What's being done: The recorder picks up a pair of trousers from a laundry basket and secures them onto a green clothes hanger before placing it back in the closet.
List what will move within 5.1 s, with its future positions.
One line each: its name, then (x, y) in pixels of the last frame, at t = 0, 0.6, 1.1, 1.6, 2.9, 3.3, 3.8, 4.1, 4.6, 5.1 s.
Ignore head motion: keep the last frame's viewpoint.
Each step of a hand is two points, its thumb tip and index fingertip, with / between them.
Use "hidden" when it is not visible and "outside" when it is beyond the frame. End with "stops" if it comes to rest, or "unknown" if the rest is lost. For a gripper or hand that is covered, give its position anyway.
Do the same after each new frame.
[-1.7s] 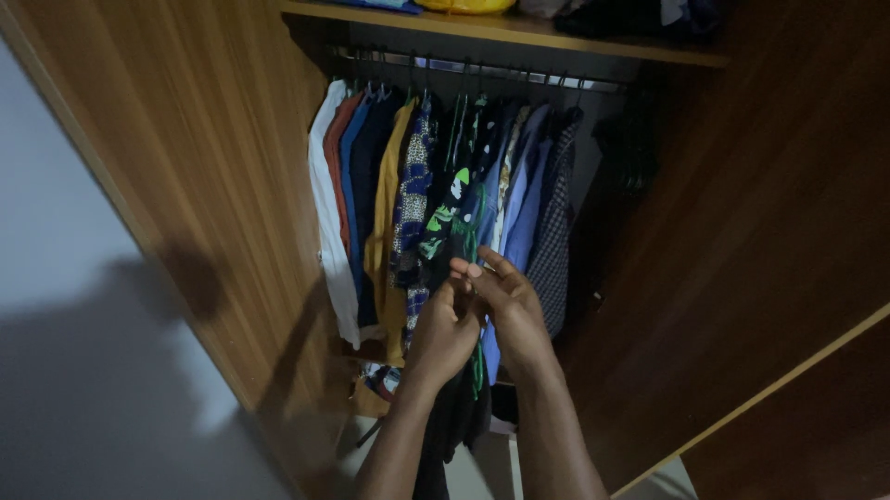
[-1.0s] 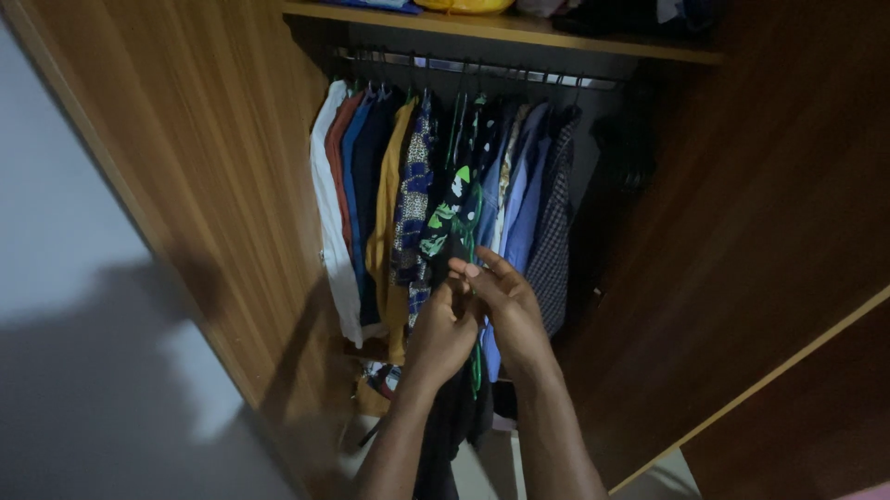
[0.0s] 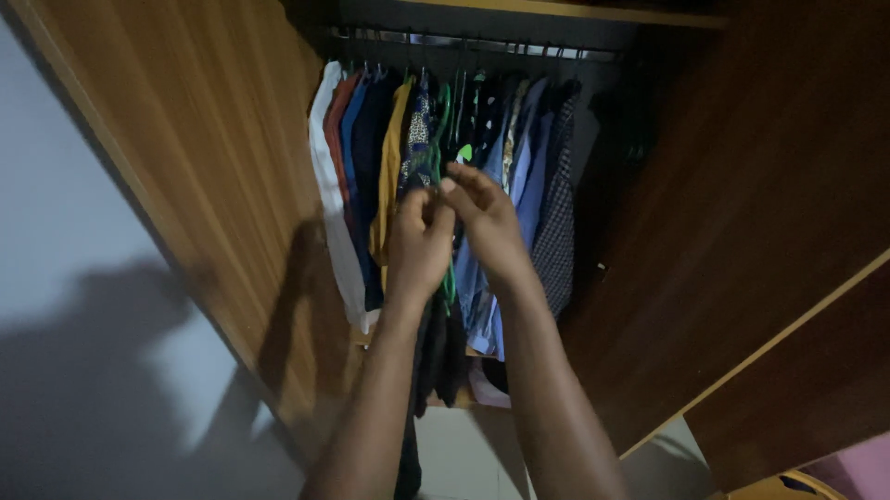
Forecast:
green clothes hanger: (441, 194) (419, 144) (416, 138) (418, 136) (411, 123) (416, 117) (412, 99) (417, 106) (420, 104) (439, 111)
black trousers: (435, 347) (420, 305) (420, 290) (417, 292) (411, 267) (408, 245) (405, 224) (406, 223) (408, 218) (425, 218)
navy polka-dot garment: (485, 132) (485, 132) (485, 132) (485, 132) (485, 132) (441, 191) (465, 214) (453, 201) (460, 217) (468, 213)
left hand: (450, 195)/(449, 203) (420, 142)/(418, 149) (421, 140)/(419, 147) (422, 138)/(418, 141) (414, 126)/(415, 131) (416, 114)/(416, 122) (414, 99)/(421, 109) (421, 109)/(422, 119) (425, 105)/(425, 113) (441, 100)/(446, 104)
right hand: (445, 184)/(449, 168) (450, 128)/(461, 115) (439, 139)/(450, 128) (416, 176)/(406, 148) (401, 129)/(406, 108) (426, 156)/(420, 132) (450, 143)/(456, 124) (432, 128)/(442, 119) (438, 107)/(445, 100) (449, 113)/(457, 107)

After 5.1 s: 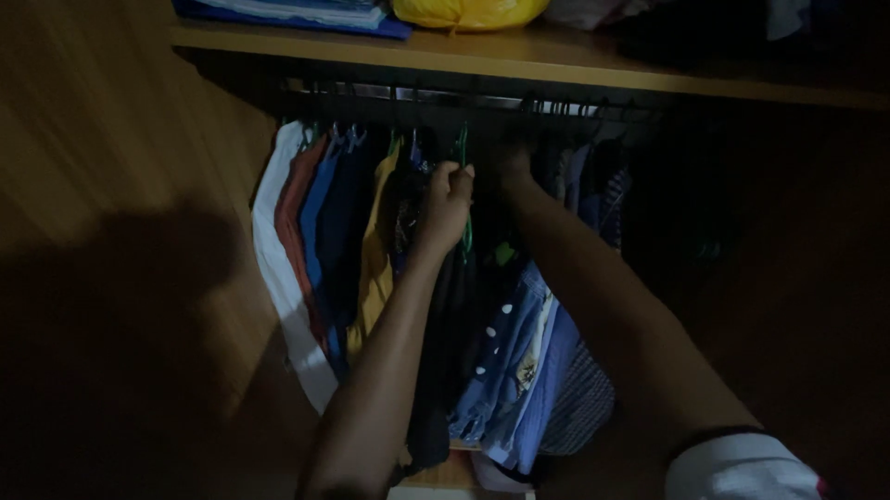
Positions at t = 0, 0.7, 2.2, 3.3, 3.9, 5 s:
green clothes hanger: (466, 187) (451, 167) (456, 182) (446, 180) stops
black trousers: (445, 340) (441, 323) (442, 334) (479, 314) stops
navy polka-dot garment: (499, 319) (487, 317) (471, 312) (476, 298) stops
left hand: (468, 171)/(473, 174) (453, 175)/(449, 169) (461, 208)/(455, 182) outside/(559, 487) outside unknown
right hand: (468, 174)/(477, 164) (482, 193)/(487, 188) (463, 195)/(475, 170) outside/(646, 476) outside unknown

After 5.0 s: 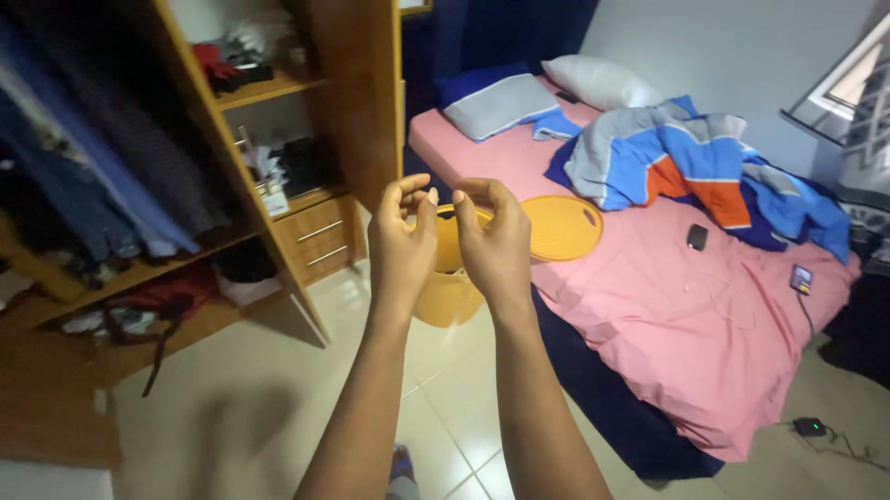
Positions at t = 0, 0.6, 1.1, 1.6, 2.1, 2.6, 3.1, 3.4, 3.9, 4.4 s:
left hand: (433, 193)/(425, 180) (462, 182)/(467, 172) (344, 215)/(350, 210) (174, 220)/(172, 211) (55, 195)/(58, 189) outside outside outside outside outside
right hand: (459, 194)/(466, 184) (493, 167)/(493, 169) (369, 194)/(371, 201) (198, 192)/(215, 203) (46, 87)/(71, 99) (8, 14)/(23, 23) outside outside (82, 28)/(89, 14) (57, 5)/(66, 2)

